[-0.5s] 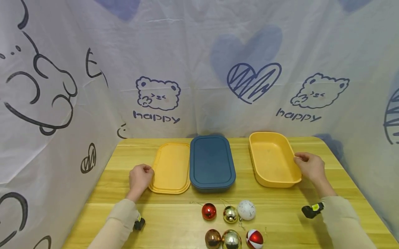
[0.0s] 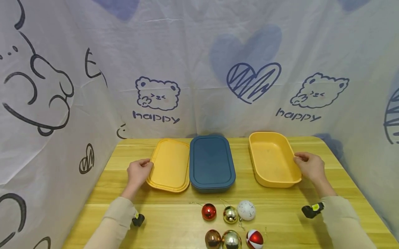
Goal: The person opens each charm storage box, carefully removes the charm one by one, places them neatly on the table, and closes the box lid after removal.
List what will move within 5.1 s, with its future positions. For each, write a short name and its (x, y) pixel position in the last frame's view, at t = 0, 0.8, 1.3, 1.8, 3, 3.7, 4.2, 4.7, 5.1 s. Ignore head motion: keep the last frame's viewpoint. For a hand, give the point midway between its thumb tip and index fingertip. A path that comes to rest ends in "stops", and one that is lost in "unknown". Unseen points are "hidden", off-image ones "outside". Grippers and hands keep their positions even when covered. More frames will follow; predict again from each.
yellow plastic box lid: (170, 165) (167, 154) (180, 143) (200, 139) (228, 144) (239, 147) (241, 149) stops
left hand: (152, 159) (154, 144) (166, 133) (186, 128) (218, 130) (229, 133) (234, 136) (237, 137) (241, 137)
right hand: (289, 154) (289, 154) (289, 154) (289, 154) (287, 150) (274, 137) (249, 127) (236, 126) (239, 126)

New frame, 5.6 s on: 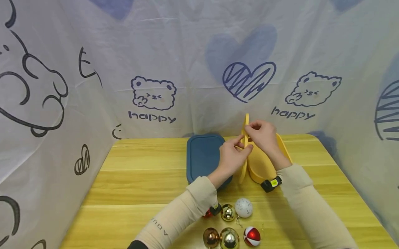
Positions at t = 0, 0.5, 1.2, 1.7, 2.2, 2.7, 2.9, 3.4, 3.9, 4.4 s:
yellow plastic box lid: (245, 148) (248, 144) (258, 147) (261, 150) (268, 153) (271, 155) (274, 155) (279, 156) stops
left hand: (244, 138) (242, 144) (240, 154) (242, 157) (243, 155) (245, 155) (248, 154) (252, 155) stops
right hand: (244, 128) (252, 128) (265, 130) (271, 133) (280, 138) (283, 142) (285, 142) (290, 146) stops

